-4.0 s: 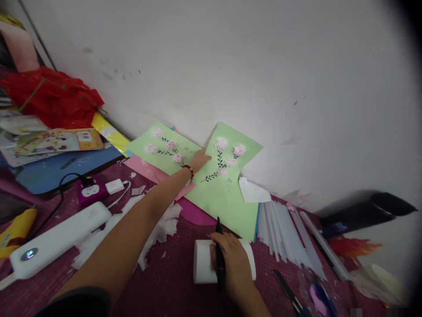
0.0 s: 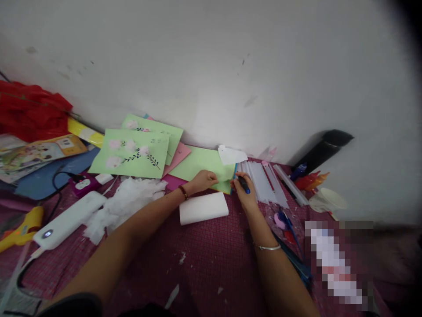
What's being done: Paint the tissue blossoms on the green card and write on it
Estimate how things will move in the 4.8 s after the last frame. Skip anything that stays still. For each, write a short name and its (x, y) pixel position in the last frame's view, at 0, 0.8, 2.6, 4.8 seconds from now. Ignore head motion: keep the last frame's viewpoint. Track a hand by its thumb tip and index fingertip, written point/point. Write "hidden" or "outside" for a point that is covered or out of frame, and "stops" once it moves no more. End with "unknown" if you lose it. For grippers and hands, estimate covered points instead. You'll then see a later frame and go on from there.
black marker pen: (243, 184) (241, 183) (235, 184) (205, 202)
blank green sheet: (204, 166) (203, 165) (218, 172) (132, 37)
white tissue with red spots: (231, 155) (231, 155) (214, 167) (234, 298)
left hand: (218, 181)/(215, 185) (230, 176)/(217, 178) (217, 162)/(217, 159) (91, 42)/(78, 0)
right hand: (234, 179)/(236, 175) (233, 182)/(235, 175) (231, 183)/(232, 176) (203, 217)/(196, 201)

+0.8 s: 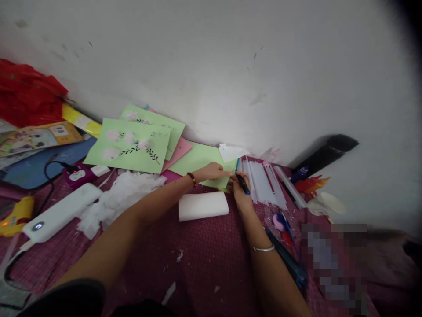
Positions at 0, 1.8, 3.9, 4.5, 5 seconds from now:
black marker pen: (242, 183) (236, 184) (206, 200) (225, 164) (217, 146)
white tissue roll: (203, 206) (203, 206) (197, 208) (209, 162) (204, 149)
blank green sheet: (204, 162) (220, 170) (139, 13) outside (33, 151)
white tissue with red spots: (233, 151) (217, 165) (230, 297) stops
left hand: (232, 175)/(218, 176) (220, 160)/(220, 157) (90, 11)/outside outside unknown
right hand: (234, 181)/(236, 174) (232, 182)/(233, 175) (202, 215)/(196, 199) (219, 175)/(216, 163) (213, 156)/(213, 147)

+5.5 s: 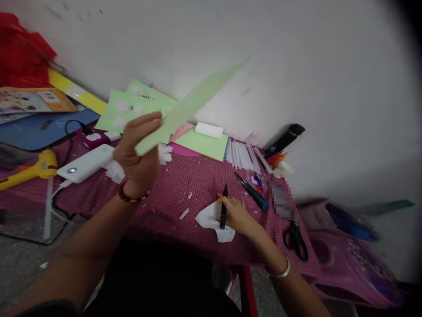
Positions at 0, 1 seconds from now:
black marker pen: (224, 207) (263, 178)
blank green sheet: (188, 107) (195, 175)
white tissue with red spots: (214, 220) (238, 173)
left hand: (158, 135)/(159, 124) (220, 198)/(226, 187)
right hand: (221, 218)/(218, 205) (250, 178)/(260, 172)

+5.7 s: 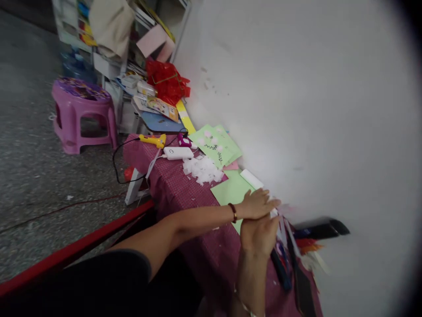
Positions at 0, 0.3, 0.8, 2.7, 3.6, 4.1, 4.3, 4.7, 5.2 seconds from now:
white tissue with red spots: (273, 212) (241, 206) (251, 223) (242, 228) (235, 223) (232, 229) (233, 241) (241, 245) (248, 222)

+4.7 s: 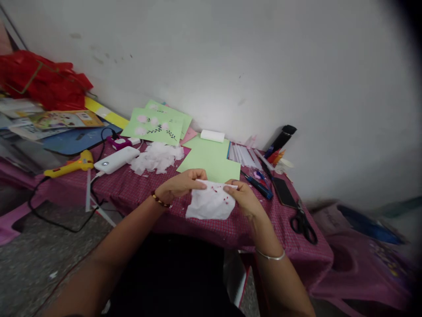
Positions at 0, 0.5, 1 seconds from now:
white tissue with red spots: (211, 201) (211, 178) (222, 167)
left hand: (207, 188)/(202, 183) (207, 160)/(207, 161) (223, 171)/(223, 155)
right hand: (223, 187)/(224, 191) (216, 171)/(215, 166) (220, 157)/(215, 157)

